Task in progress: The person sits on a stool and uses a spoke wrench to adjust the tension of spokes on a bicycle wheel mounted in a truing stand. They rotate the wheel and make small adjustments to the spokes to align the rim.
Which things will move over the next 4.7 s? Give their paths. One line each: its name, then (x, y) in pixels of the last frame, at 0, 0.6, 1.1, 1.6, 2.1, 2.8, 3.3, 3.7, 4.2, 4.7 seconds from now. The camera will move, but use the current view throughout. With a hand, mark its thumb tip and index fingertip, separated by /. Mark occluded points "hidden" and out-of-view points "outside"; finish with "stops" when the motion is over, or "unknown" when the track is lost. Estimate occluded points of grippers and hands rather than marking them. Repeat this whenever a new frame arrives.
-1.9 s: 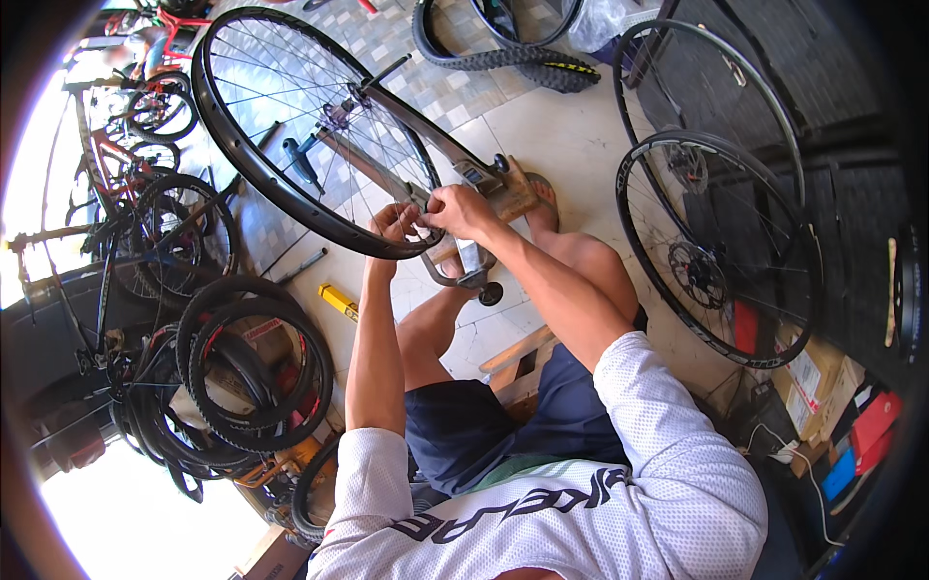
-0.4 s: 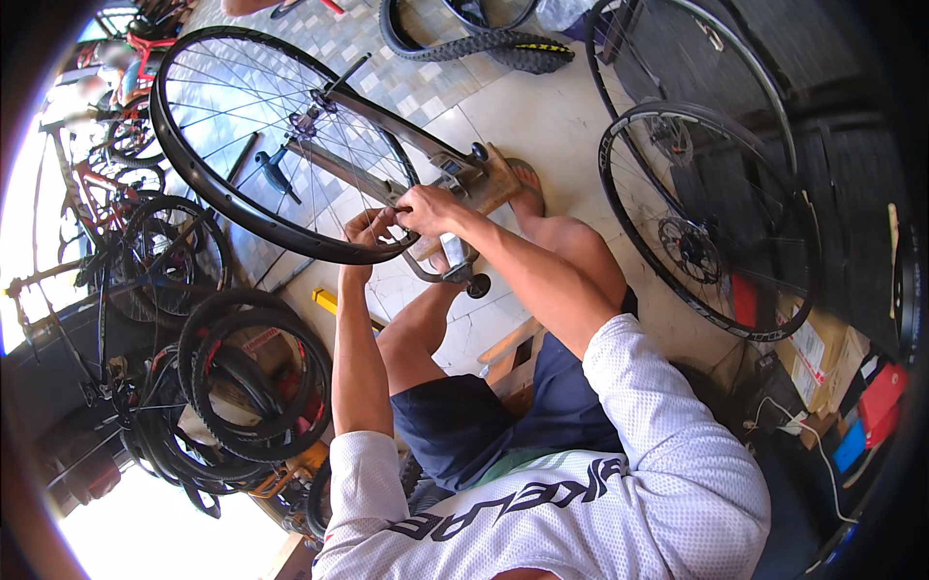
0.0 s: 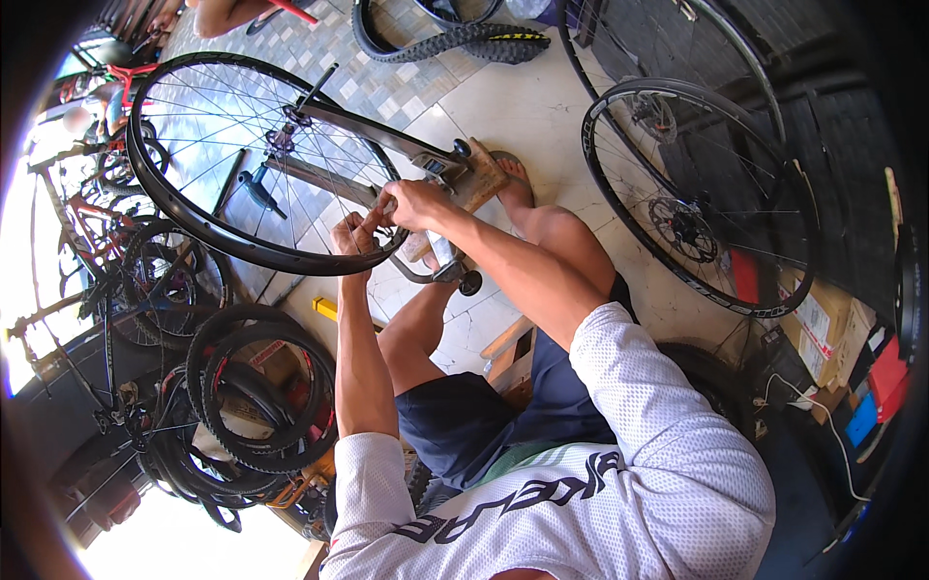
small spoke wrench: (386, 207) (381, 205) (381, 214) (378, 221) (375, 219) (370, 224) (379, 199) (385, 209) (382, 212) (380, 215)
left hand: (376, 205)/(365, 229) (361, 211)/(365, 215) (368, 209)/(370, 212) (370, 219)/(376, 219) (361, 208)/(368, 225) (352, 205)/(356, 225) (363, 206)/(366, 210) (375, 200)/(376, 205) (376, 207)/(381, 221) (371, 202)/(372, 223)
right hand: (388, 216)/(389, 209) (380, 203)/(379, 200) (380, 213)/(380, 208) (384, 228)/(384, 210) (376, 228)/(392, 219) (369, 229)/(380, 224) (376, 201)/(391, 202) (384, 221)/(399, 211) stops

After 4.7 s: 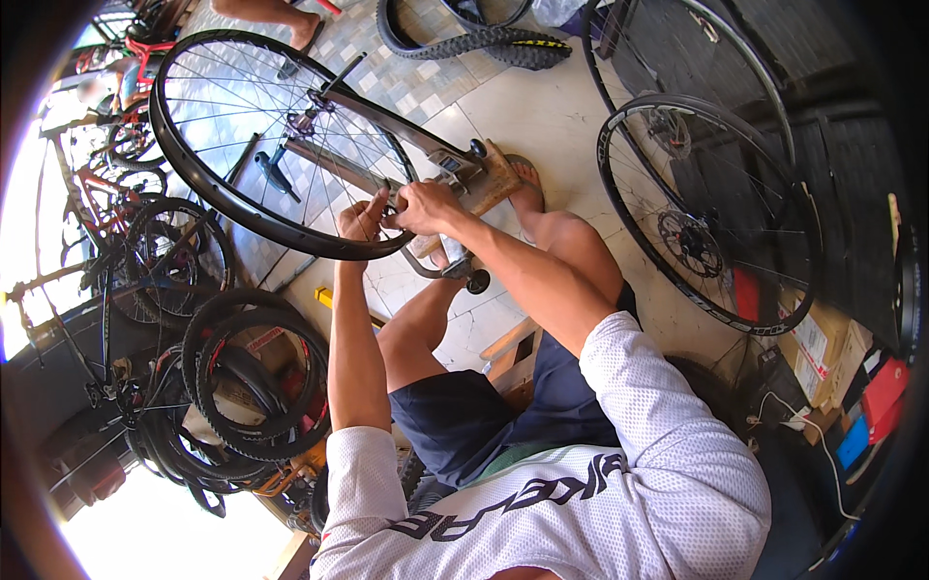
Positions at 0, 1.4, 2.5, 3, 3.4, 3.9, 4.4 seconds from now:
small spoke wrench: (393, 207) (398, 188) (396, 205) (396, 209) (387, 202) (388, 213) (386, 211)
left hand: (385, 194)/(384, 214) (374, 201)/(376, 205) (385, 204)/(385, 217) (389, 200)/(381, 222) (382, 200)/(379, 220) (378, 189)/(379, 217) (352, 211)/(359, 215)
right hand: (396, 218)/(406, 212) (394, 199)/(406, 194) (392, 217)/(399, 202) (398, 215)/(400, 171) (388, 213)/(384, 185) (389, 220)/(399, 213) (384, 214)/(396, 220)

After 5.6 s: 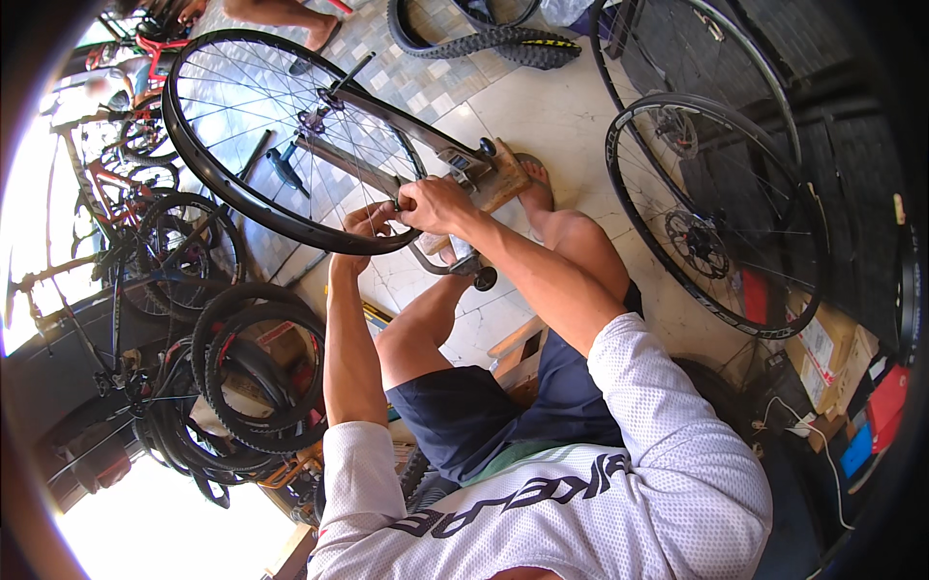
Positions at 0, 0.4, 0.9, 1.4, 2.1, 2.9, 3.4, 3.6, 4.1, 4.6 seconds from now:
small spoke wrench: (399, 206) (406, 203) (405, 192) (404, 194) (407, 188) stops
left hand: (387, 203)/(395, 209) (398, 197)/(389, 216) (368, 200)/(381, 203) (395, 199)/(396, 203) (379, 206)/(383, 211) (381, 208)/(387, 201) (389, 203)/(395, 196) (378, 205)/(380, 201) (342, 200)/(339, 193) (346, 199)/(349, 200)
right hand: (399, 217)/(407, 207) (405, 211)/(409, 203) (406, 200)/(413, 194) stops

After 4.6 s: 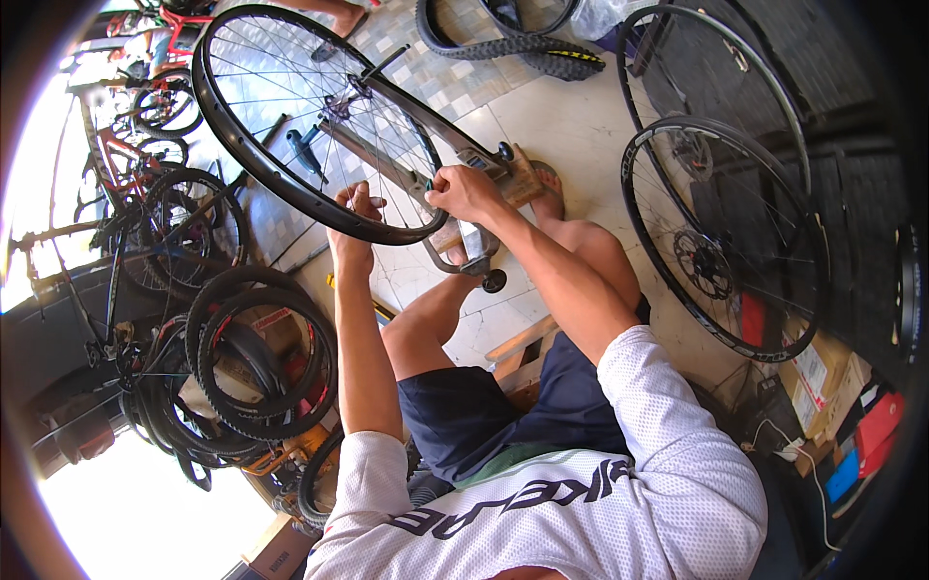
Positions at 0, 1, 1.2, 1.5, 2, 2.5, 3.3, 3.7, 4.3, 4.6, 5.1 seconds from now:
small spoke wrench: (430, 186) (422, 201) (423, 203) (424, 202) (412, 204) (418, 189) (419, 197) (423, 195) (423, 199) (424, 197) (428, 164)
left hand: (365, 188)/(367, 189) (414, 197)/(414, 208) (417, 193)/(409, 210) (417, 195)/(415, 203) (395, 192)/(401, 196) (407, 192)/(408, 196) (412, 190)/(411, 195) (412, 190)/(412, 194) (414, 192)/(402, 209) (410, 188)/(400, 207) (410, 186)/(411, 184)
right hand: (427, 197)/(435, 193) (420, 208)/(425, 200) (422, 210)/(431, 196) (418, 212)/(430, 199) (411, 208)/(417, 211) (420, 190)/(425, 186) (422, 198)/(424, 191) (421, 199)/(423, 190) (423, 203)/(418, 196) (422, 201)/(421, 196) (432, 164)/(438, 163)

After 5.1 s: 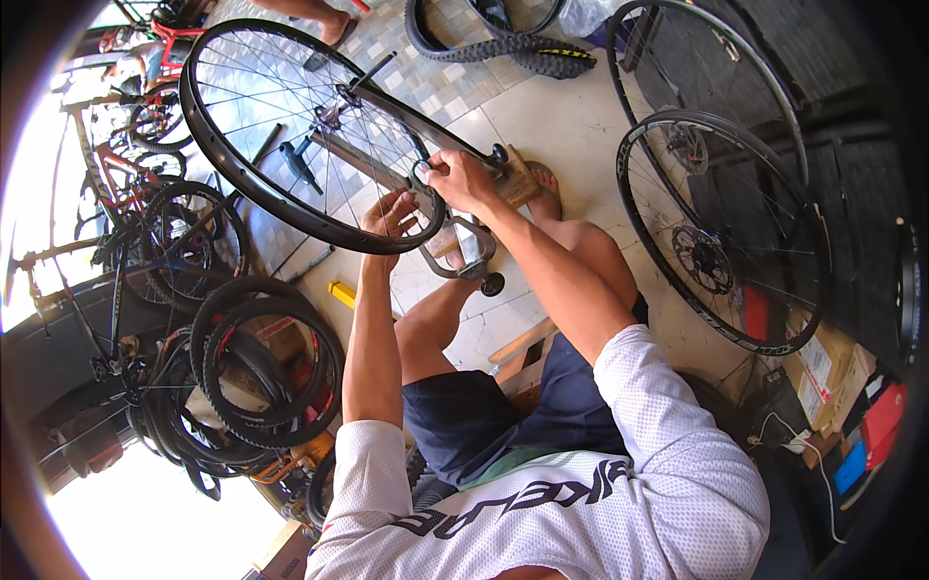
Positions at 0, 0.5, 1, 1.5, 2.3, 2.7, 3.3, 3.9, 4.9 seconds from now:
small spoke wrench: (421, 171) (424, 169) (426, 172) (420, 173) (426, 171) (423, 187) (423, 204) stops
left hand: (404, 194)/(406, 192) (368, 192)/(387, 195) (403, 191)/(403, 190) (381, 188)/(381, 182) (364, 224)/(347, 225) (382, 230)/(366, 234) (365, 222)/(374, 219) (420, 196)/(412, 216) (420, 195)/(411, 210)
right hand: (425, 171)/(432, 169) (429, 169)/(435, 169) (433, 173)/(439, 169) (432, 172)/(437, 170) (431, 175)/(437, 170) (431, 192)/(435, 188) (427, 208)/(437, 204) (422, 216)/(431, 194) (416, 217)/(429, 199)

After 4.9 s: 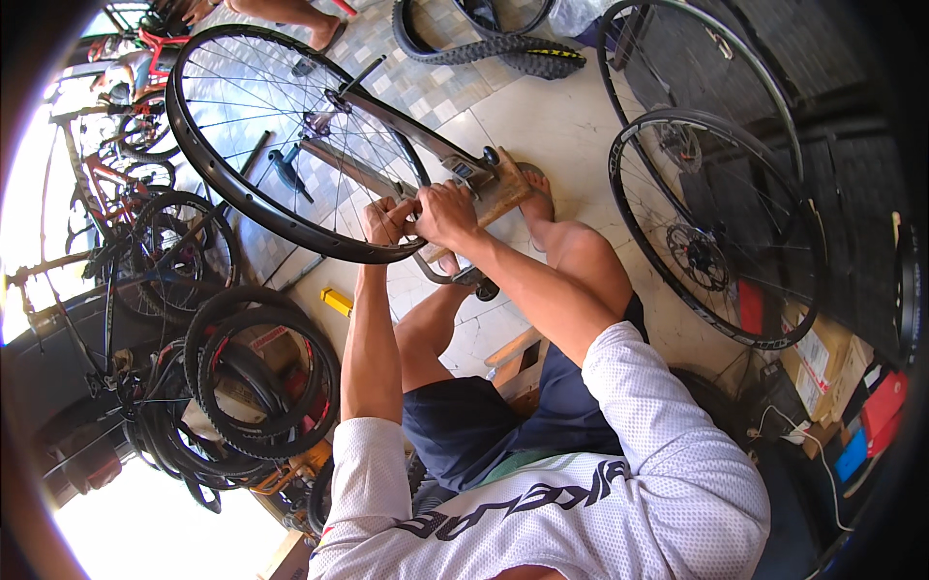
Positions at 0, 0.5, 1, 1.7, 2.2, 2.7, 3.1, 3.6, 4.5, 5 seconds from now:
left hand: (413, 200)/(405, 216) (380, 207)/(389, 208) (397, 207)/(397, 207) (413, 208)/(403, 221) (400, 206)/(399, 223) (389, 200)/(392, 219) (393, 214)/(398, 213) (404, 210)/(402, 211) (403, 207)/(410, 214) (410, 197)/(396, 220)
right hand: (410, 222)/(423, 204) (405, 216)/(414, 221) (408, 220)/(425, 209) (409, 223)/(409, 190) (410, 214)/(404, 189) (403, 221)/(401, 185) (403, 216)/(400, 210) (413, 205)/(425, 199) (409, 222)/(416, 213) (409, 224)/(425, 206)

